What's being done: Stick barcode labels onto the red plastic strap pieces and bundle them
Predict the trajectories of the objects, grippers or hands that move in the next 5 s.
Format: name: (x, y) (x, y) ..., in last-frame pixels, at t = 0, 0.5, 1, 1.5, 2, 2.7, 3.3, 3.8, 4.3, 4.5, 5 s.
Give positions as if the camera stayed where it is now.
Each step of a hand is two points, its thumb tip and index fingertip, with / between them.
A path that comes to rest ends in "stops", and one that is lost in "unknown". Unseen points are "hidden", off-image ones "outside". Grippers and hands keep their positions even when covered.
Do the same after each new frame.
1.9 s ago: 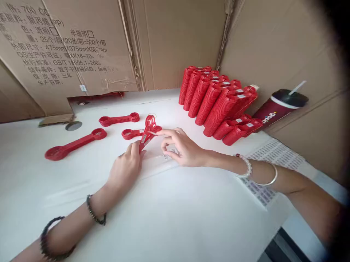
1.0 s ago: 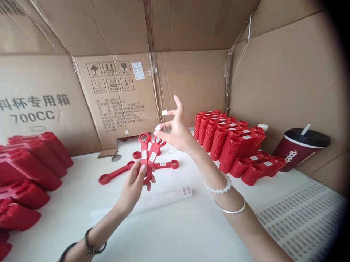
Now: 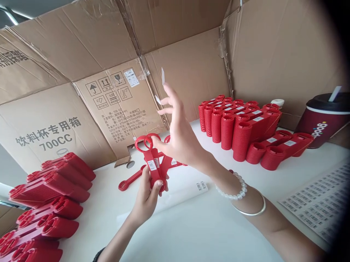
bunch of red plastic straps: (155, 164) (151, 163) (146, 164) (146, 165) (139, 164) (143, 166) (148, 170) (148, 166) stops
small white barcode label: (159, 112) (158, 156) (155, 162) (156, 161) (155, 161) (153, 160) (156, 165) hidden hidden hidden hidden
small white barcode label: (157, 100) (153, 131) (149, 137) (150, 137) (144, 125) (158, 125) (151, 126) (149, 159) (155, 165) stops
small white barcode label: (163, 76) (150, 104) (147, 109) (147, 116) (132, 125) (159, 111) (148, 108) (150, 142) (155, 148) (154, 145) (154, 143)
left hand: (160, 177)/(162, 168) (153, 168)/(155, 166) (149, 169)/(152, 165) (149, 169)/(152, 166) (145, 170)/(147, 165) (147, 174)/(146, 166) (156, 181)/(150, 167) (151, 172)/(155, 172) (153, 173)/(156, 169) (153, 173)/(156, 172) (153, 173)/(156, 172)
right hand: (154, 135)/(164, 80) (158, 148)/(152, 110) (156, 154)/(149, 115) (158, 154)/(147, 119) (155, 150)/(133, 130) (161, 138)/(159, 112) (160, 138)/(150, 112) (150, 153)/(152, 154) (159, 160)/(161, 164) stops

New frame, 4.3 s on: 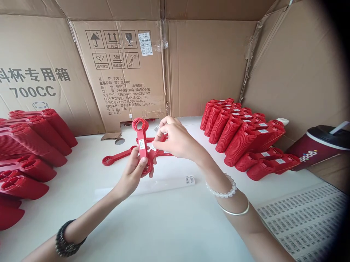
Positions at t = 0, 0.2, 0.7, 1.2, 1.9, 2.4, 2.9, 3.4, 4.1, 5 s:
small white barcode label: (156, 129) (156, 125) (156, 124) (156, 96) (158, 103) (161, 110) (154, 146) (151, 146) stops
right hand: (157, 143)/(159, 148) (157, 143)/(159, 149) (156, 143)/(158, 148) (159, 134)/(149, 127) (171, 118)/(176, 92) (169, 117)/(168, 94) (160, 141)/(159, 122) (159, 142)/(156, 127) stops

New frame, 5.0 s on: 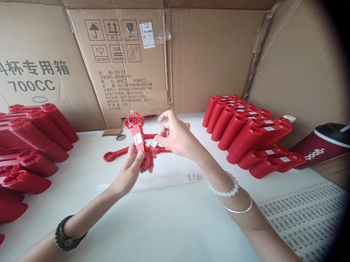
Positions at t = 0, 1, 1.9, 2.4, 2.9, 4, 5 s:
bunch of red plastic straps: (140, 141) (155, 151) (162, 160) (157, 142) (170, 144) (169, 147) (169, 147)
small white barcode label: (154, 143) (164, 150) hidden hidden hidden hidden hidden
left hand: (146, 149)/(149, 148) (156, 158)/(157, 158) (163, 169)/(171, 165) (159, 150)/(157, 152) (170, 146)/(166, 147) (181, 180)/(178, 177) (180, 178)/(178, 168)
right hand: (161, 137)/(160, 125) (181, 135)/(185, 127) (156, 122)/(152, 130) (164, 107)/(164, 119) (200, 94)/(199, 100) (189, 172)/(191, 173) (194, 118)/(196, 92)

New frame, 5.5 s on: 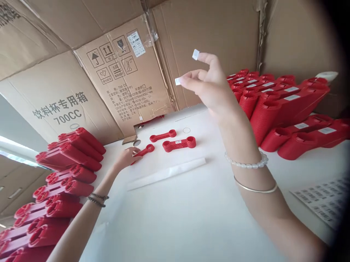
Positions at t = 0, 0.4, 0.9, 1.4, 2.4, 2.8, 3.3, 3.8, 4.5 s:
bunch of red plastic straps: (141, 153) (144, 144) (152, 131) (153, 126) (162, 127) (161, 130) stops
small white barcode label: (178, 81) (173, 96) (150, 105) (155, 81) (159, 78) (158, 129) stops
small white barcode label: (196, 55) (178, 79) (155, 77) (157, 67) (162, 58) (152, 95) (156, 95) stops
left hand: (141, 155)/(139, 152) (143, 149)/(143, 152) (154, 140)/(149, 135) (145, 138)/(153, 141) (160, 138)/(168, 141) (162, 139)/(166, 141) (162, 138)/(167, 137) stops
right hand: (181, 81)/(193, 59) (163, 99)/(173, 79) (152, 114)/(154, 81) (152, 94)/(159, 73) (164, 85)/(170, 67) (160, 122)/(156, 100) (163, 121)/(159, 100) stops

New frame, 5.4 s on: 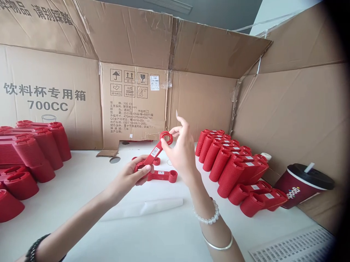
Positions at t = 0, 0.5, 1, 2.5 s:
bunch of red plastic straps: (154, 154) (150, 160) (147, 158) (146, 155)
small white barcode label: (155, 151) (143, 151) (141, 150) (139, 148)
small white barcode label: (177, 114) (159, 137) (158, 158) (155, 151)
left hand: (154, 163)/(156, 164) (154, 166)/(160, 169) (153, 164)/(158, 164) (150, 164)/(152, 172)
right hand: (167, 138)/(177, 117) (164, 141)/(162, 139) (162, 156)/(162, 160) (164, 139)/(165, 130)

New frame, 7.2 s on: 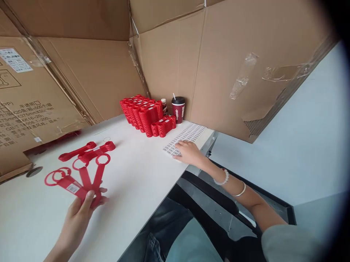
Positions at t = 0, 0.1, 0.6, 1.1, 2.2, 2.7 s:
bunch of red plastic straps: (83, 183) (85, 188) (72, 193) (29, 199) (77, 198) (85, 195)
sheet of barcode labels: (185, 138) (185, 139) (183, 133) (144, 197) (128, 193) (131, 188)
left hand: (97, 191)/(101, 191) (96, 193)/(101, 193) (86, 198)/(94, 198) (49, 201)/(57, 197) (85, 198)/(92, 201) (83, 201)/(96, 200)
right hand: (176, 155)/(179, 150) (173, 158)/(176, 152) (175, 138)/(175, 142) outside/(84, 242) (100, 255)/(92, 238) (84, 252)/(85, 242)

